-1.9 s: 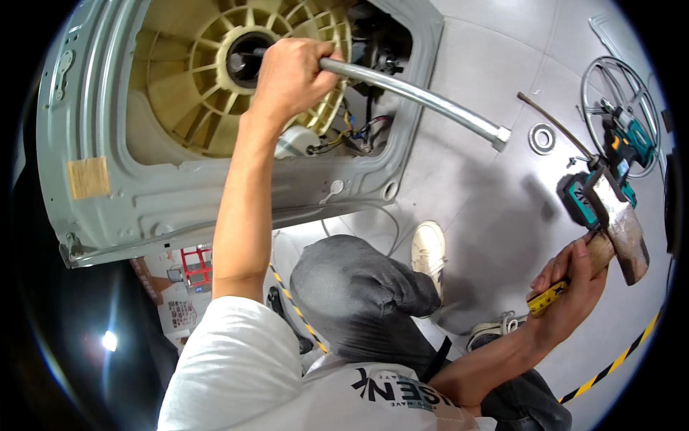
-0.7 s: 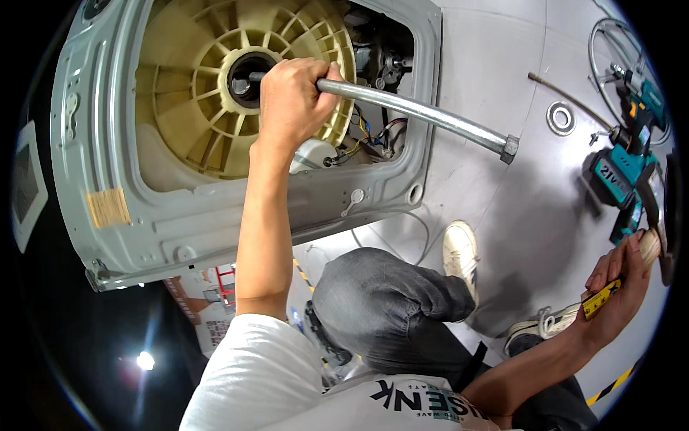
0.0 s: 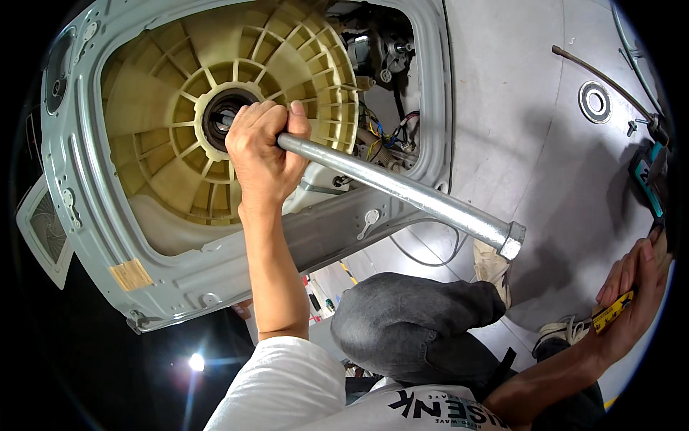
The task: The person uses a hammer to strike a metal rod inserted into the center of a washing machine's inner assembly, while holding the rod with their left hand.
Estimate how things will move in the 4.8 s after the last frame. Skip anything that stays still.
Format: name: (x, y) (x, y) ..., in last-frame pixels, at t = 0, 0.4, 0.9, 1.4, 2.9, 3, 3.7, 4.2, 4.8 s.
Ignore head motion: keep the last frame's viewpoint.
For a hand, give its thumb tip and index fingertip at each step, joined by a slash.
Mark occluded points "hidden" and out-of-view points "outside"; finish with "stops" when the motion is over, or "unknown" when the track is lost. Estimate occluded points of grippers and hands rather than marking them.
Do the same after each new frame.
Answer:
long steel rod with hex head: (371, 176) (365, 186) (364, 163) (380, 100) (379, 189) (377, 191) (375, 153) (368, 135) (368, 101)
wooden-handled hammer with yellow label: (652, 256) (653, 253) (658, 249) hidden (660, 232) (658, 228) hidden (606, 300) hidden
left hand: (298, 107)/(279, 138) (291, 108)/(273, 141) (282, 105)/(269, 134) (297, 75)/(285, 103) (316, 126)/(298, 156) (315, 128)/(296, 157) (305, 119)/(290, 142) (302, 117)/(295, 132) (303, 97)/(297, 117)
right hand: (651, 255)/(647, 228) (650, 252)/(645, 223) (643, 254)/(639, 235) (625, 365)/(618, 357) (650, 230)/(644, 208) (649, 227)/(643, 206) (647, 278)/(652, 252) (577, 314)/(582, 301) unknown

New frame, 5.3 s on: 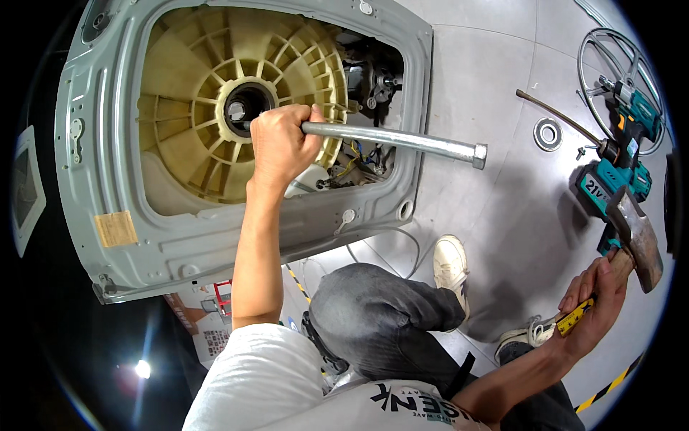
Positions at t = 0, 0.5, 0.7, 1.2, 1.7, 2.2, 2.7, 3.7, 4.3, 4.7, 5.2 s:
long steel rod with hex head: (366, 134) (355, 131) (368, 122) (367, 151) (360, 162) (362, 150) (366, 130) (367, 126) (368, 127) (374, 129) (368, 107)
wooden-handled hammer with yellow label: (621, 262) (525, 238) (647, 285) (629, 262) (622, 247) (648, 299) (644, 322) (624, 263) (620, 260) stops
left hand: (318, 111)/(307, 129) (314, 115)/(306, 127) (312, 107)/(302, 123) (317, 116)/(302, 135) (309, 116)/(293, 139) (314, 116)/(299, 135) (317, 109)/(301, 126) (317, 103)/(307, 116) (323, 98)/(303, 115) (327, 108)/(314, 114) (317, 109)/(314, 102)
right hand: (610, 263)/(607, 248) (512, 245)/(516, 243) (632, 268)/(630, 265) (618, 261)/(612, 247) (609, 250)/(605, 237) (631, 294)/(634, 276) (627, 309)/(629, 296) (606, 257)/(604, 251) (599, 256)/(600, 248) (601, 257)/(603, 250) (596, 258)/(598, 254)

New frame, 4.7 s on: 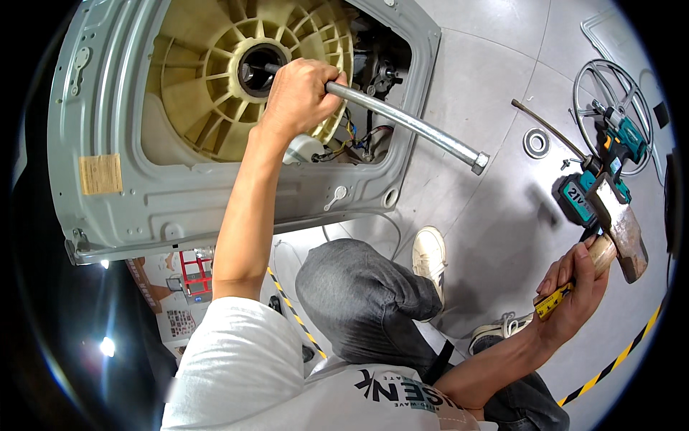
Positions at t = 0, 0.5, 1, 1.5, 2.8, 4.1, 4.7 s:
long steel rod with hex head: (382, 109) (379, 88) (366, 91) (380, 98) (381, 101) (385, 111) (386, 115)
wooden-handled hammer with yellow label: (603, 249) (599, 251) (516, 210) (622, 277) (613, 256) (627, 266) (630, 287)
left hand: (340, 82)/(326, 87) (330, 81)/(326, 76) (323, 77)/(324, 75) (334, 84)/(333, 81) (331, 84)/(330, 83) (336, 95)/(333, 92) (340, 100)/(339, 98)
right hand: (585, 244)/(586, 240) (581, 244)/(582, 242) (494, 217)/(494, 228) (611, 269)/(608, 261) (593, 246)/(592, 240) (610, 259)/(609, 251) (617, 280)/(617, 272)

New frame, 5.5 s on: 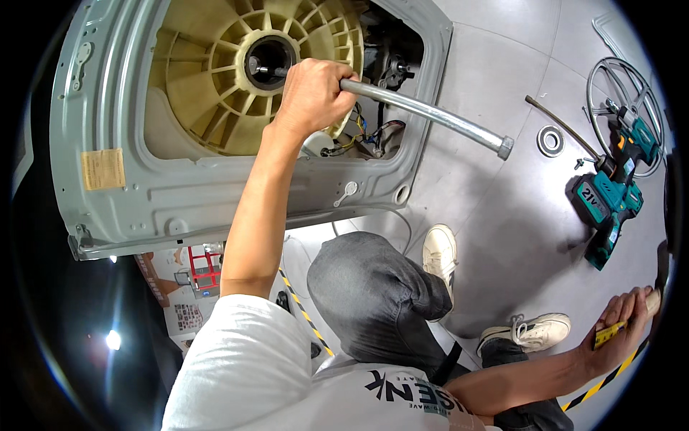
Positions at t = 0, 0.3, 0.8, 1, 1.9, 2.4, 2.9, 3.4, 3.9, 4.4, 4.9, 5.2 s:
long steel rod with hex head: (393, 99) (384, 105) (397, 104) (394, 99) (389, 90) (387, 100) (386, 103) (386, 102) (386, 95) (390, 83) (385, 100) (388, 119)
wooden-handled hammer with yellow label: (652, 300) (556, 239) (617, 253) (613, 248) (622, 253) (627, 265) (610, 267) (609, 267) (625, 266) (597, 246) (605, 252) (597, 234)
left hand: (348, 84)/(350, 81) (340, 87)/(342, 83) (341, 76)/(335, 78) (334, 69)/(327, 71) (333, 61)/(320, 66) (339, 66)/(330, 71) (336, 73)/(330, 74) (335, 72)/(328, 75) (333, 69)/(328, 69) (329, 62)/(322, 67) (335, 68)/(325, 75) (343, 81)/(333, 83)
right hand: (641, 288)/(639, 280) (538, 230)/(544, 232) (601, 251)/(597, 239) (599, 248)/(593, 236) (607, 253)/(602, 240) (611, 264)/(610, 248) (603, 286)/(596, 254) (591, 294)/(596, 261) (611, 264)/(609, 246) (566, 239)/(570, 224) (584, 246)/(583, 235) (580, 234)/(576, 221)

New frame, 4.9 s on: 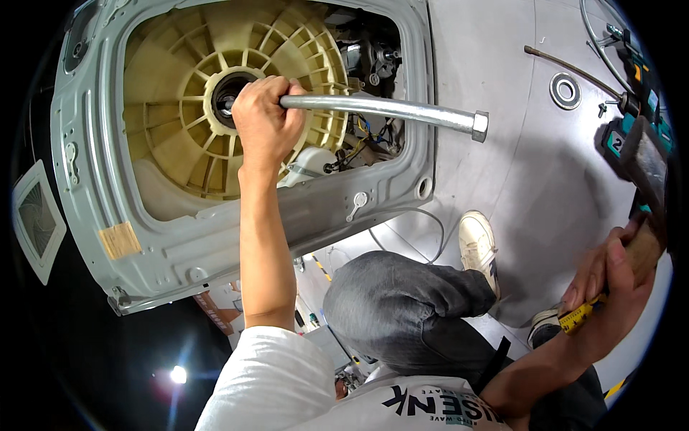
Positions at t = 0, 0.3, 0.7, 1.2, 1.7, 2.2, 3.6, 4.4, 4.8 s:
long steel rod with hex head: (361, 105) (371, 123) (375, 134) (374, 124) (369, 118) (378, 130) (351, 151) (366, 99) (364, 100)
wooden-handled hammer with yellow label: (645, 237) (634, 212) (619, 199) (621, 206) (624, 204) (627, 197) (594, 148) (590, 221) (553, 229)
left hand: (296, 89)/(289, 100) (311, 99)/(302, 104) (314, 98)/(305, 106) (310, 88)/(294, 102) (305, 87)/(292, 98) (337, 104)/(324, 111) (333, 107)/(305, 130) (318, 72)/(306, 98) (319, 75)/(307, 99)
right hand: (619, 235)/(617, 214) (613, 218)/(608, 197) (603, 209)/(601, 200) (609, 210)/(596, 197) (607, 204)/(603, 195) (612, 207)/(612, 190) (564, 162)/(569, 145) (565, 237)/(576, 218) (518, 242)/(532, 239)

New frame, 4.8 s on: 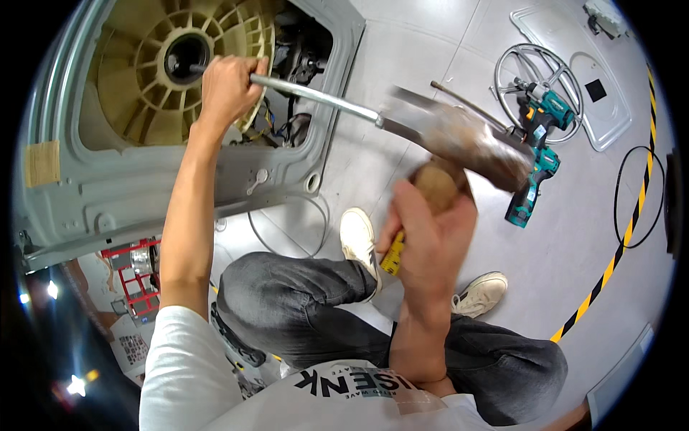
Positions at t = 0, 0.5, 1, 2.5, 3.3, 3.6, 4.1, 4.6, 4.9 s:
long steel rod with hex head: (293, 88) (298, 80) (297, 75) (304, 60) (301, 65) (286, 45) (305, 60) (302, 63) (312, 63)
wooden-handled hammer with yellow label: (439, 176) (414, 171) (449, 173) (503, 182) (545, 209) (538, 185) (554, 205) (551, 201) (515, 197)
left hand: (267, 57)/(246, 75) (272, 56)/(251, 72) (268, 57)/(250, 74) (269, 36)/(247, 54) (266, 36)/(240, 53) (256, 30)/(237, 50) (265, 34)/(241, 52) (262, 37)/(244, 53) (256, 36)/(233, 54)
right hand: (414, 183)/(424, 185) (399, 183)/(405, 199) (476, 192)/(473, 202) (484, 184)/(480, 176) (516, 198)/(508, 187) (514, 186)/(511, 182) (540, 205)/(533, 191) (537, 203)/(531, 190) (477, 198)/(473, 191)

